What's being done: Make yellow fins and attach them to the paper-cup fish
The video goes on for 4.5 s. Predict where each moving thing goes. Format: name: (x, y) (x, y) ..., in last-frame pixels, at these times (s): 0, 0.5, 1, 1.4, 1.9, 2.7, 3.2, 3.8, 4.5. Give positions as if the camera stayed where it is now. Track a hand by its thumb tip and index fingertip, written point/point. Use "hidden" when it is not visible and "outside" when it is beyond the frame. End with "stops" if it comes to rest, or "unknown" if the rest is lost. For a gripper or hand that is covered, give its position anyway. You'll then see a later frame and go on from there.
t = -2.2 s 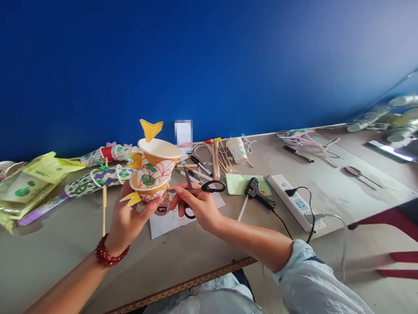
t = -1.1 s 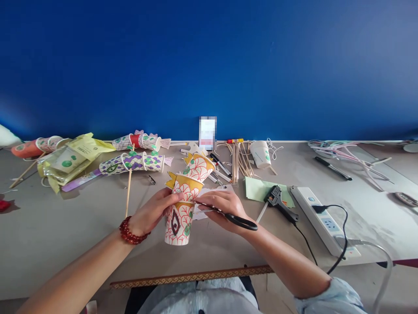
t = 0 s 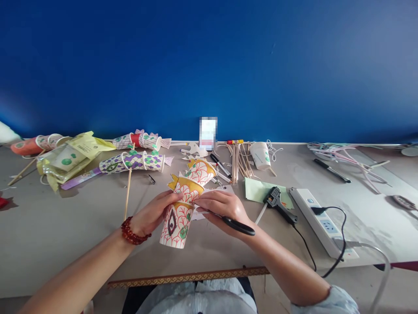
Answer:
paper-cup fish with yellow fins: (186, 199) (184, 203) (179, 193) (178, 186) (173, 190) (178, 191) (179, 193) (174, 191) (170, 190)
black-handled scissors: (222, 218) (217, 226) (213, 202) (205, 194) (202, 208) (211, 200) (211, 216) (216, 198) (220, 211)
left hand: (186, 194)/(191, 196) (184, 195)/(189, 201) (182, 193)/(184, 191) (179, 190)/(183, 187) (174, 191)/(179, 190) (179, 193)/(186, 187) (183, 190)/(186, 190) (174, 188)/(181, 189) (168, 187)/(177, 187)
right hand: (202, 211)/(193, 205) (201, 212)/(193, 209) (194, 202)/(191, 205) (192, 195)/(190, 199) (188, 202)/(182, 200) (194, 200)/(189, 202) (196, 202)/(189, 199) (198, 199)/(193, 199) (220, 199)/(209, 198)

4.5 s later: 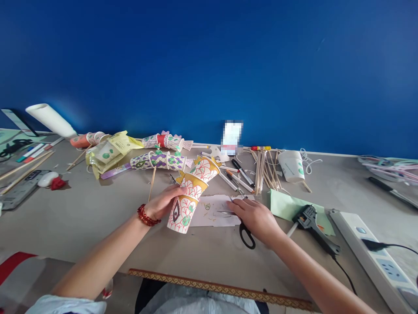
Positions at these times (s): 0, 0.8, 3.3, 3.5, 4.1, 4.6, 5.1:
wooden stick: hidden hidden (286, 178) (272, 180) (221, 197) (217, 209) (216, 214)
left hand: (189, 189)/(197, 190) (188, 187)/(194, 188) (179, 184)/(190, 186) (178, 184)/(189, 185) (182, 187)/(188, 187) (182, 187)/(189, 183) (183, 188)/(189, 182)
right hand: (240, 209)/(228, 205) (243, 218)/(226, 208) (298, 189)/(293, 184) (292, 202)/(290, 194) (231, 211)/(223, 207) (226, 217)/(213, 204) (221, 220)/(207, 207)

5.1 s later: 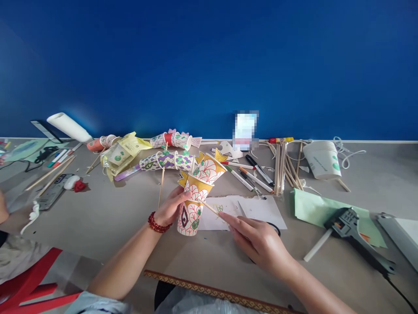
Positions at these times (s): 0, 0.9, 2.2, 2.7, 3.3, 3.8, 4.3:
wooden stick: (229, 221) (231, 225) (233, 230) (234, 229) (244, 242) (236, 229) (236, 228)
left hand: (191, 192)/(199, 183) (197, 196)/(200, 190) (205, 199)/(206, 195) (205, 197)/(205, 194) (206, 200)/(208, 195) (204, 197)/(205, 192) (205, 200)/(205, 191)

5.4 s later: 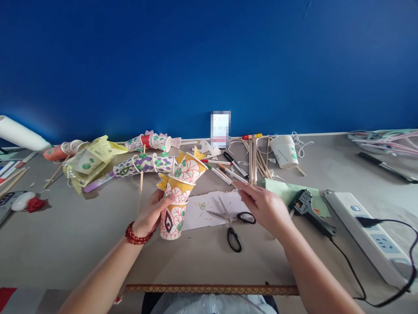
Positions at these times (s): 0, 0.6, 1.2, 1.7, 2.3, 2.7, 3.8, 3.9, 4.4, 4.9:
paper-cup fish with yellow fins: (178, 194) (185, 204) (191, 210) (196, 211) (197, 210) (197, 209) (194, 209) stops
wooden stick: (240, 179) (264, 163) (277, 178) (277, 178) (277, 178) (277, 178) (277, 178) (277, 178) hidden hidden
left hand: (174, 193)/(179, 182) (182, 208)/(190, 201) (190, 213)/(194, 200) (193, 216)/(200, 204) (191, 213)/(199, 203) (184, 208)/(198, 203) (188, 210)/(195, 192) (188, 210)/(196, 193) (188, 212)/(196, 200) (185, 206)/(195, 197)
right hand: (243, 192)/(235, 185) (258, 161)/(259, 163) (205, 198)/(209, 172) (203, 202)/(205, 180) (203, 201)/(200, 185) (204, 198)/(202, 184) (202, 201)/(199, 185) (208, 197)/(207, 178) (246, 168)/(242, 167) (243, 165)/(238, 168)

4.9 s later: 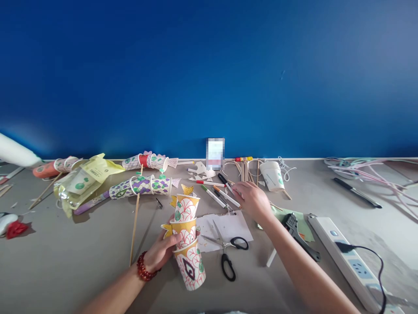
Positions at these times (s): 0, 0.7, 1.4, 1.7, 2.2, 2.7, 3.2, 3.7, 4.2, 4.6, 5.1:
white marker with orange end: (214, 184) (214, 184) (225, 188) (232, 196) (233, 197) (237, 193) (247, 184) (237, 192) (235, 191) (232, 196) (241, 239)
right hand: (235, 190)/(231, 192) (222, 192)/(222, 193) (225, 191)/(224, 190) (224, 185)/(226, 195) (226, 186)/(226, 193) (232, 182)/(229, 188) (242, 179)/(239, 184) (231, 185)/(231, 192) (233, 195)/(235, 194) (229, 210)/(224, 211) (226, 240)/(215, 226)

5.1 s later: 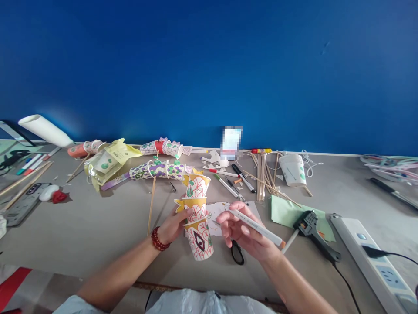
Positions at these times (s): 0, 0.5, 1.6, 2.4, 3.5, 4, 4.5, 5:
paper-cup fish with yellow fins: (197, 215) (198, 206) (200, 207) (204, 214) (206, 223) stops
white marker with orange end: (256, 227) (229, 234) (225, 235) (248, 218) (247, 211) (242, 214) (236, 211) (233, 208)
left hand: (194, 208)/(198, 204) (191, 199)/(202, 190) (196, 202)/(205, 188) (202, 215)/(199, 187) (194, 202)/(204, 202) (193, 199)/(206, 202) (194, 198)/(206, 199) (197, 198)/(208, 199)
right hand: (241, 226)/(229, 212) (213, 241)/(214, 218) (208, 244)/(210, 218) (230, 203)/(216, 193) (225, 206)/(222, 205) (221, 208)/(221, 210) (216, 207)/(215, 206) (214, 204)/(213, 205)

